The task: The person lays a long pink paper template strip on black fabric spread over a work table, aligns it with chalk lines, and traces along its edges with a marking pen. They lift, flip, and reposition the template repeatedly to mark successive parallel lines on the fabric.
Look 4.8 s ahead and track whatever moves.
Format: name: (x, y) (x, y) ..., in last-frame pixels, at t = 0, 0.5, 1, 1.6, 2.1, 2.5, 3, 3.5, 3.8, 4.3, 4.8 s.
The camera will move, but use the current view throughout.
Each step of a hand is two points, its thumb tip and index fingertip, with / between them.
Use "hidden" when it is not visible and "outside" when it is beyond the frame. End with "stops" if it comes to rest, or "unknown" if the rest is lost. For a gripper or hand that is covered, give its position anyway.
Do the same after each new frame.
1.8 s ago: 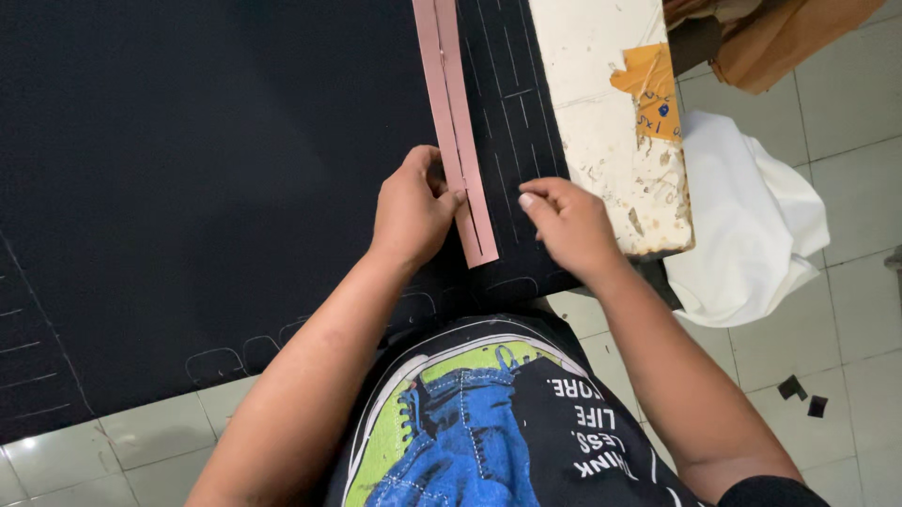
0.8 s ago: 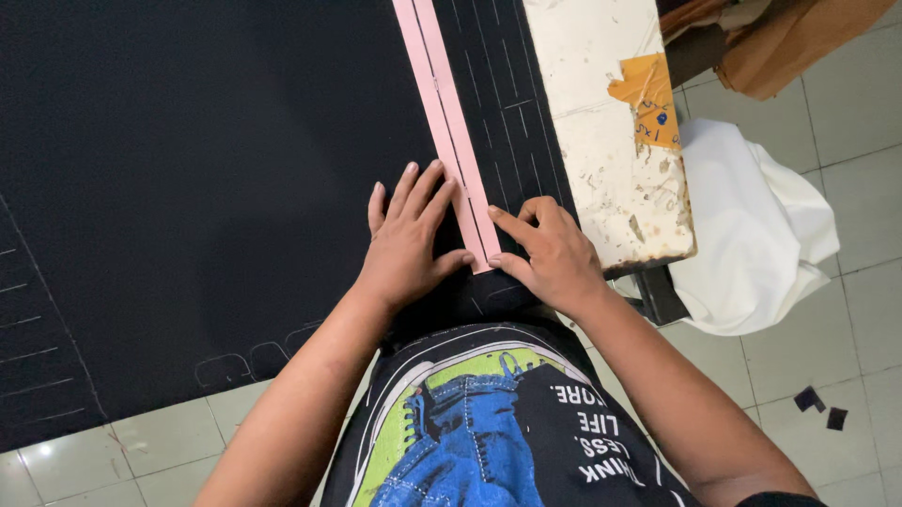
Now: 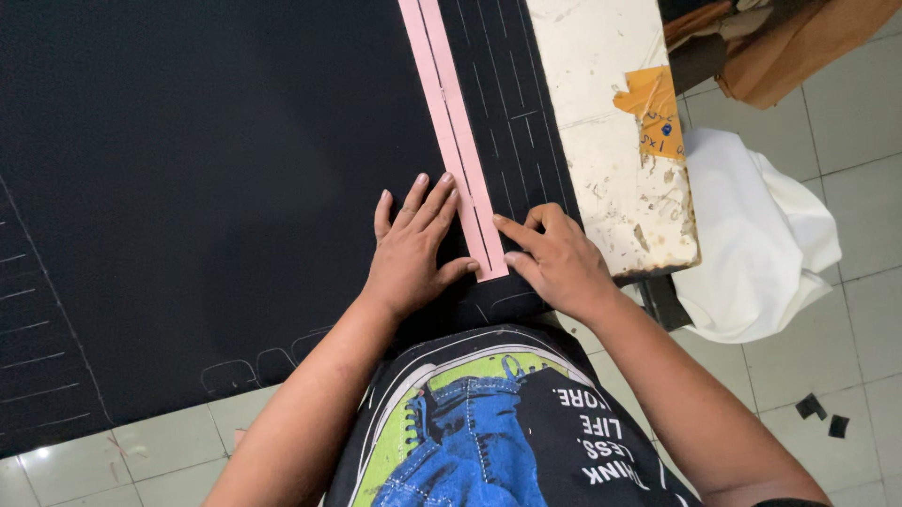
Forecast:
pink paper template strip: (454, 138) (457, 146) (457, 139) (459, 127) (458, 133) (461, 147) (459, 145) (466, 114) (463, 96) (452, 84) (450, 85)
thin yellowish marking pen: hidden hidden hidden hidden (511, 231) (480, 273) (463, 229) (463, 214) (455, 167) (413, 8) outside
left hand: (475, 267)/(453, 193) (479, 268)/(457, 193) (478, 267)/(459, 194) (487, 269)/(468, 194) (475, 253)/(480, 207) (473, 225)/(477, 214) (465, 222)/(473, 216) (521, 249)/(518, 235) (518, 220)/(505, 202) (476, 186)/(465, 106) (469, 215)/(462, 98)
right hand: (512, 263)/(497, 221) (522, 248)/(498, 221) (522, 249)/(501, 220) (525, 259)/(507, 222) (519, 220)/(518, 220) (481, 265)/(485, 265) (467, 229)/(470, 224) (459, 208)/(465, 202) (452, 163)/(460, 159) outside outside

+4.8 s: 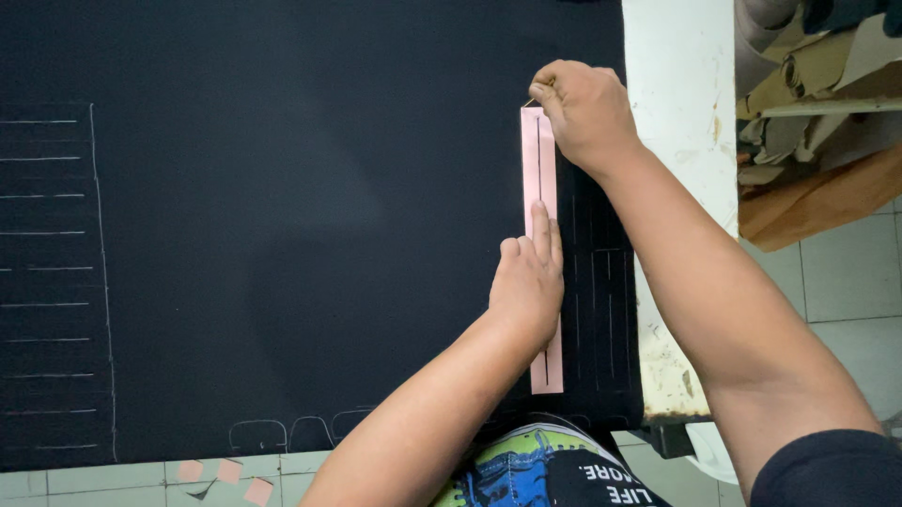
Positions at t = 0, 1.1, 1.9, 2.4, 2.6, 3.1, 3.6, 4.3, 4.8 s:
pink paper template strip: (540, 204) (538, 220) (537, 231) (535, 231) (535, 232) (535, 238) (536, 254) (537, 245) (533, 235)
thin yellowish marking pen: (530, 100) (552, 194) (551, 225) (554, 236) (554, 243) (557, 302) (559, 334) (591, 381) (610, 321)
left hand: (527, 321)/(549, 219) (535, 334)/(536, 246) (534, 338)/(524, 254) (531, 340)/(523, 251) (530, 340)/(524, 250) (529, 339)/(522, 247) (528, 366)/(524, 251) (527, 364)/(529, 251) (525, 363)/(551, 282)
right hand: (535, 84)/(538, 87) (548, 201)/(550, 199) (546, 229)/(544, 226) (553, 239)/(547, 235) (552, 246)/(547, 242) (551, 301)/(547, 297) (548, 333)/(548, 327) (582, 379)/(563, 383) (592, 322)/(581, 311)

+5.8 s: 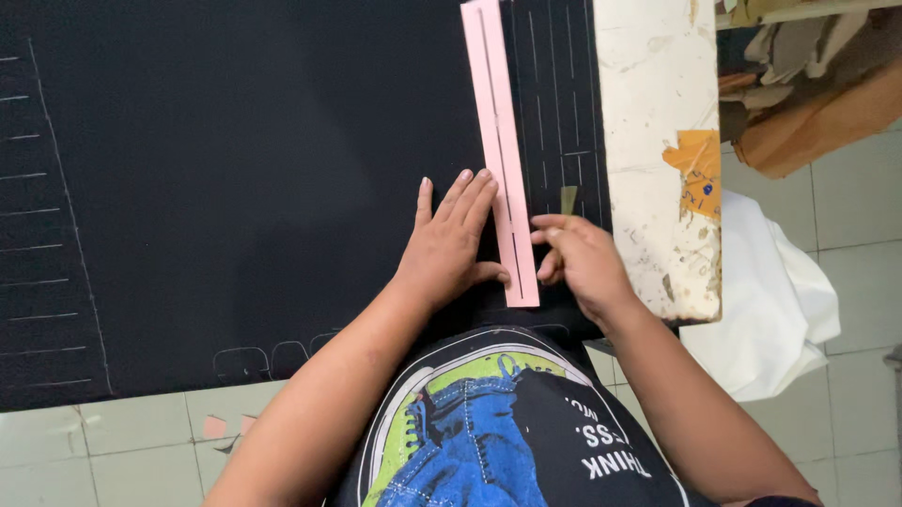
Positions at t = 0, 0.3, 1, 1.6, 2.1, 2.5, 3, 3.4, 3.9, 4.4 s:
pink paper template strip: (502, 154) (467, 160) (473, 182) (473, 176) (474, 171) (475, 171) (475, 171) (476, 175) (477, 180) (481, 172)
thin yellowish marking pen: (568, 201) (501, 224) (574, 233) (507, 265) (508, 266) (508, 267) (509, 268) (513, 260) (514, 265) (479, 297)
left hand: (504, 278)/(490, 182) (482, 250)/(449, 198) (473, 239)/(459, 212) (473, 250)/(460, 210) (470, 276)/(464, 216) (471, 274)/(467, 217) (472, 274)/(468, 217) (471, 276)/(467, 218) (474, 274)/(480, 224) (477, 255)/(489, 233)
right hand: (549, 234)/(535, 225) (504, 248)/(492, 243) (567, 260)/(552, 253) (495, 299)/(499, 240) (498, 300)/(501, 240) (499, 301)/(502, 241) (499, 298)/(502, 241) (519, 277)/(502, 241) (516, 273)/(505, 259) (476, 293)/(480, 288)

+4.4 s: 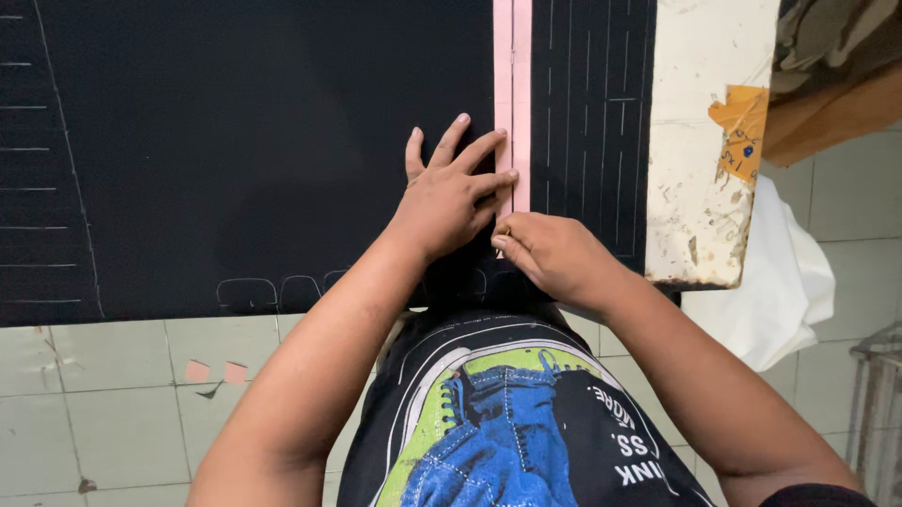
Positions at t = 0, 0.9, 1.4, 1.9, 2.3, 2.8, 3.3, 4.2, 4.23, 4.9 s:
pink paper template strip: (513, 115) (519, 76) (514, 67) (517, 58) (517, 59) (514, 65) (516, 80) stops
thin yellowish marking pen: (500, 248) (495, 197) (495, 15) outside outside outside (545, 35) (534, 81) (534, 82) (534, 110)
left hand: (499, 205)/(513, 184) (545, 252)/(541, 231) (520, 177)/(518, 103) (503, 164)/(522, 68) (504, 161)/(523, 73) (509, 172)/(518, 109) (511, 198)/(510, 154) (513, 204)/(510, 143) (513, 205)/(511, 143) (501, 221)/(510, 138)
right hand: (498, 243)/(501, 239) (489, 181)/(497, 178) outside outside outside outside (536, 36)/(527, 37) (526, 81)/(523, 83) (526, 82)/(523, 83) (524, 114)/(526, 110)

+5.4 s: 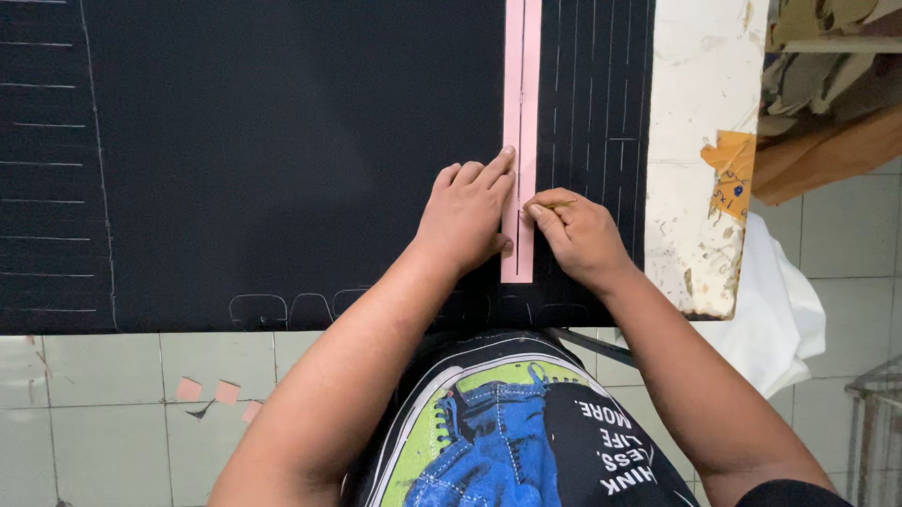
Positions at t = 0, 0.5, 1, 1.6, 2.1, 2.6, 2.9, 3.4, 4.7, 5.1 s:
pink paper template strip: (520, 137) (520, 142) (520, 137) (434, 144) (531, 128) (512, 165) (481, 147) (502, 146) (486, 156) (485, 150)
thin yellowish marking pen: (543, 207) (529, 282) (570, 204) (547, 198) (596, 201) (550, 195) (529, 177) (513, 202) (510, 215) (508, 218)
left hand: (502, 251)/(511, 175) (504, 249)/(510, 172) (504, 249)/(508, 173) (435, 204)/(432, 181) (480, 195)/(486, 187) (479, 202)/(469, 177) (471, 226)/(469, 199) (484, 229)/(484, 208) (479, 237)/(464, 206) (468, 246)/(473, 189)
right hand: (536, 207)/(529, 207) (525, 287)/(526, 279) (551, 224)/(536, 212) (534, 225)/(523, 212) (584, 214)/(564, 217) (532, 227)/(523, 223) (521, 194)/(518, 197) (501, 224)/(495, 219) (499, 248)/(502, 201) (498, 249)/(502, 201)

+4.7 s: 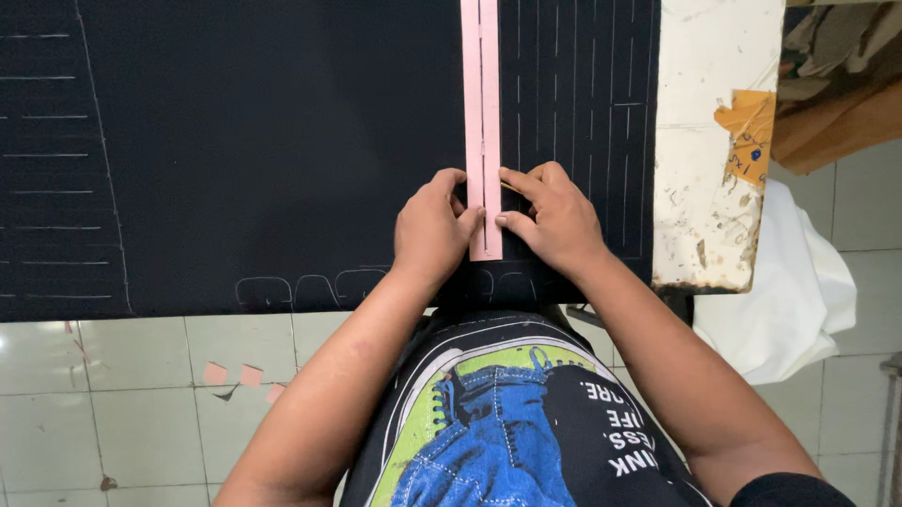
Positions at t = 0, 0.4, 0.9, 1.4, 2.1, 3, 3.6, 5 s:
pink paper template strip: (482, 127) (481, 120) (484, 117) (488, 129) (488, 121) (489, 128) (491, 139) (506, 66)
thin yellowish marking pen: (510, 187) (508, 191) (510, 197) (518, 200) (514, 207) (516, 207) (483, 248) (475, 138)
left hand: (479, 211)/(463, 181) (468, 222)/(471, 162) (471, 219)/(477, 169) (472, 222)/(478, 169) (472, 224)/(477, 171) (478, 229)/(482, 170) (479, 196)/(480, 183) (547, 200)/(531, 168)
right hand: (499, 222)/(501, 173) (499, 223)/(501, 174) (502, 225)/(504, 178) (518, 215)/(512, 179) (507, 227)/(507, 183) (513, 225)/(510, 189) (488, 243)/(490, 242) (468, 130)/(477, 132)

